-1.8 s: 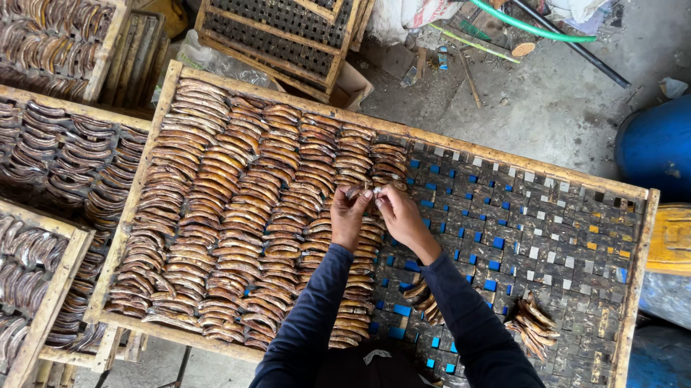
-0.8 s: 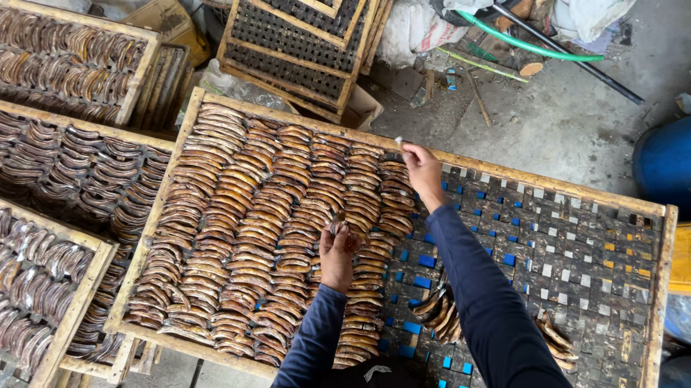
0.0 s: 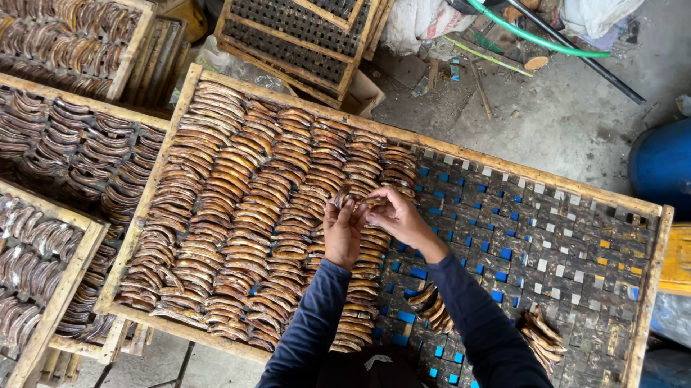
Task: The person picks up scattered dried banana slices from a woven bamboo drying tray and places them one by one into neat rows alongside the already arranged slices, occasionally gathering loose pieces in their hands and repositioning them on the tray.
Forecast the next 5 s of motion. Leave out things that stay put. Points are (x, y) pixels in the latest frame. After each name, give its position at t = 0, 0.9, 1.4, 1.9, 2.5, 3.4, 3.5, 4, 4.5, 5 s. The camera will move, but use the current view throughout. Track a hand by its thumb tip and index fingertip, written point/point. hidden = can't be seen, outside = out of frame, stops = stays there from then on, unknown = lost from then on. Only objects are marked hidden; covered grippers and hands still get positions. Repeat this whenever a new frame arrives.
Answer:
dark dried banana slice: (354, 202) (326, 221) (373, 258) (392, 336) (383, 366) outside stops
brown dried banana slice: hidden hidden hidden (423, 298) (423, 298) (423, 298) (423, 298) (423, 298) (431, 298) (392, 344)
left hand: (348, 204)/(344, 198) (325, 229)/(328, 224) (370, 255)/(380, 258) (382, 331)/(384, 317) (375, 373)/(378, 367) (375, 375)/(374, 374) (373, 380)/(373, 374) (372, 380)/(372, 378) (367, 379)/(369, 375) (390, 361)/(387, 339)
right hand: (369, 216)/(368, 197) (412, 141)/(415, 137) (417, 226)/(415, 211) (406, 340)/(409, 333) (392, 361)/(391, 347) (390, 384)/(384, 383) (394, 386)/(389, 383) (442, 353)/(443, 346) (413, 314)/(411, 304) (395, 343)/(394, 333)

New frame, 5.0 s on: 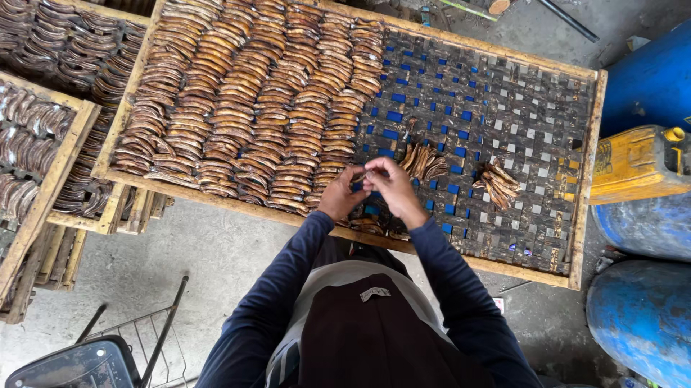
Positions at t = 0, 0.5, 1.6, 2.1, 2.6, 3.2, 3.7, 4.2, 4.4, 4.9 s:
brown dried banana slice: (366, 176) (367, 219) stops
golden dried banana slice: hidden (407, 158) (418, 159) (366, 201) (367, 210) stops
thin dark dried banana slice: hidden hidden hidden (381, 184) (374, 188) (376, 183) (376, 183) (373, 180) (359, 187) (363, 197)
left hand: (366, 192)/(361, 171) (358, 218)/(359, 210) (358, 196)/(358, 195) (363, 201)/(362, 193) (356, 207)/(356, 203) (352, 205)/(353, 195) (352, 208)/(354, 203) (348, 189)/(347, 184) (359, 189)/(357, 179) (350, 196)/(356, 190)
right hand: (369, 173)/(367, 165) (376, 216)/(380, 212) (418, 155)/(417, 149) (374, 203)/(375, 199) (384, 192)/(382, 186) (371, 207)/(368, 204) (382, 209)/(376, 204) (370, 190)/(367, 186) (364, 193)/(361, 187) (376, 197)/(378, 196)

